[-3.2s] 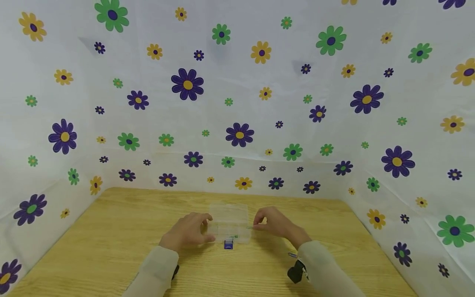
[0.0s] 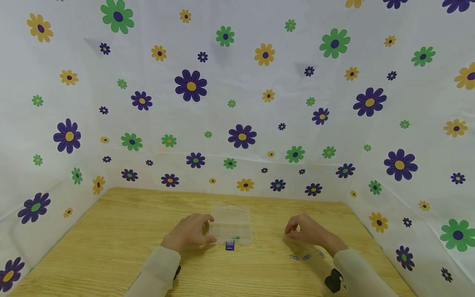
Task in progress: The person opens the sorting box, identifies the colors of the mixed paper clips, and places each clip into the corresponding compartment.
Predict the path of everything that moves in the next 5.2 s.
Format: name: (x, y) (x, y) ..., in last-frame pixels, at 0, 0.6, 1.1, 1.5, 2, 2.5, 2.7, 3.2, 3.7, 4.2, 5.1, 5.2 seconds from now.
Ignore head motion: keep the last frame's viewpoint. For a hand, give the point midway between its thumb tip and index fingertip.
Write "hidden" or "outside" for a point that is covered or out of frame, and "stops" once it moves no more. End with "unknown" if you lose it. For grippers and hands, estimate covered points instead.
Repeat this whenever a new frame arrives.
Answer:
yellow paper clip: hidden hidden hidden hidden (291, 243) (288, 241) (288, 241) (289, 241) hidden hidden (272, 235) (269, 235)
right hand: (285, 232) (291, 242) (292, 240) (295, 241) (292, 239) (289, 237) (290, 238) (290, 239) (290, 239) (290, 240) (275, 234) (273, 233)

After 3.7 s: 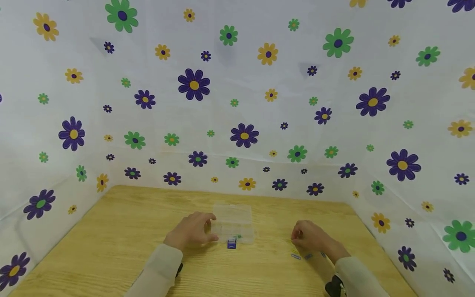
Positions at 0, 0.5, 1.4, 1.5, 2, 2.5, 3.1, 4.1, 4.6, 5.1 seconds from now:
yellow paper clip: hidden hidden (274, 234) (271, 234) (259, 232) (251, 233) hidden hidden hidden hidden
right hand: (292, 238) (291, 239) (277, 233) (274, 232) (262, 230) (255, 230) (265, 225) (300, 229) (302, 232) (302, 232)

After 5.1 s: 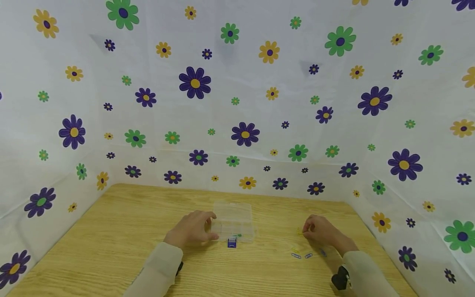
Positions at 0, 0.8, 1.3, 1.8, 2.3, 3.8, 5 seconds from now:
yellow paper clip: (301, 232) (283, 224) (269, 223) (260, 224) (253, 229) hidden hidden
right hand: (303, 232) (284, 220) (272, 221) (263, 221) (256, 225) (284, 223) (297, 226)

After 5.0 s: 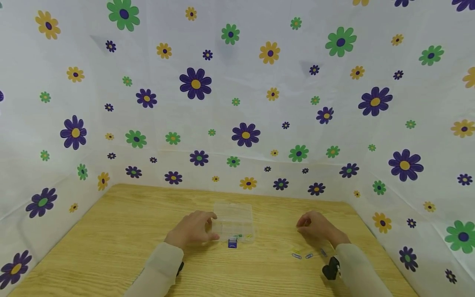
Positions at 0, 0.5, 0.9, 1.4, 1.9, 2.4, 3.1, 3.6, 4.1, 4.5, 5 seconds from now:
yellow paper clip: hidden hidden (297, 233) (293, 233) (290, 230) (285, 229) (275, 228) (267, 227) (259, 228) (253, 228) (250, 232)
right hand: (297, 227) (299, 228) (298, 228) (297, 228) (293, 226) (287, 225) (279, 224) (271, 225) (263, 225) (258, 226) (255, 228)

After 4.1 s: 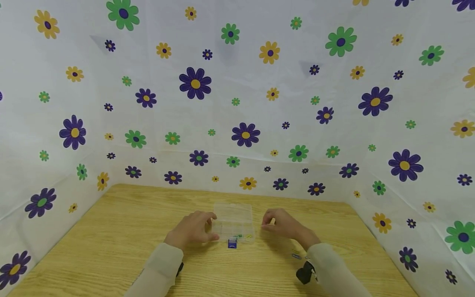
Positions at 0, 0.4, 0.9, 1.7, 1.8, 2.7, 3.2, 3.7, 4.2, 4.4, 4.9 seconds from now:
yellow paper clip: (259, 228) (253, 228) (250, 232) hidden hidden hidden hidden hidden hidden hidden hidden
yellow paper clip: (296, 251) (296, 251) (296, 251) (296, 251) (296, 251) (296, 251) (296, 251) (295, 251) (293, 250) (291, 247) (278, 235)
right hand: (263, 225) (258, 226) (255, 228) (262, 228) (266, 229) (289, 240) (296, 247) (295, 248) (294, 246) (291, 244) (280, 232)

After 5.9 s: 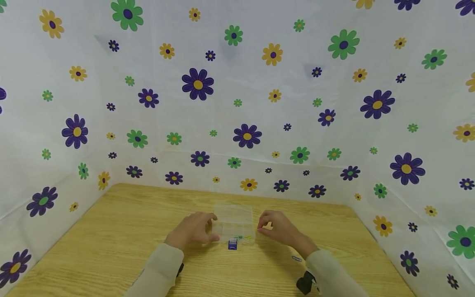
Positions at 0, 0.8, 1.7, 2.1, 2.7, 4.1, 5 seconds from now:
blue paper clip: hidden hidden hidden (324, 254) (324, 255) (274, 229) (252, 226)
right hand: (259, 228) (261, 229) (308, 244) (319, 252) (324, 253) (278, 228) (258, 225)

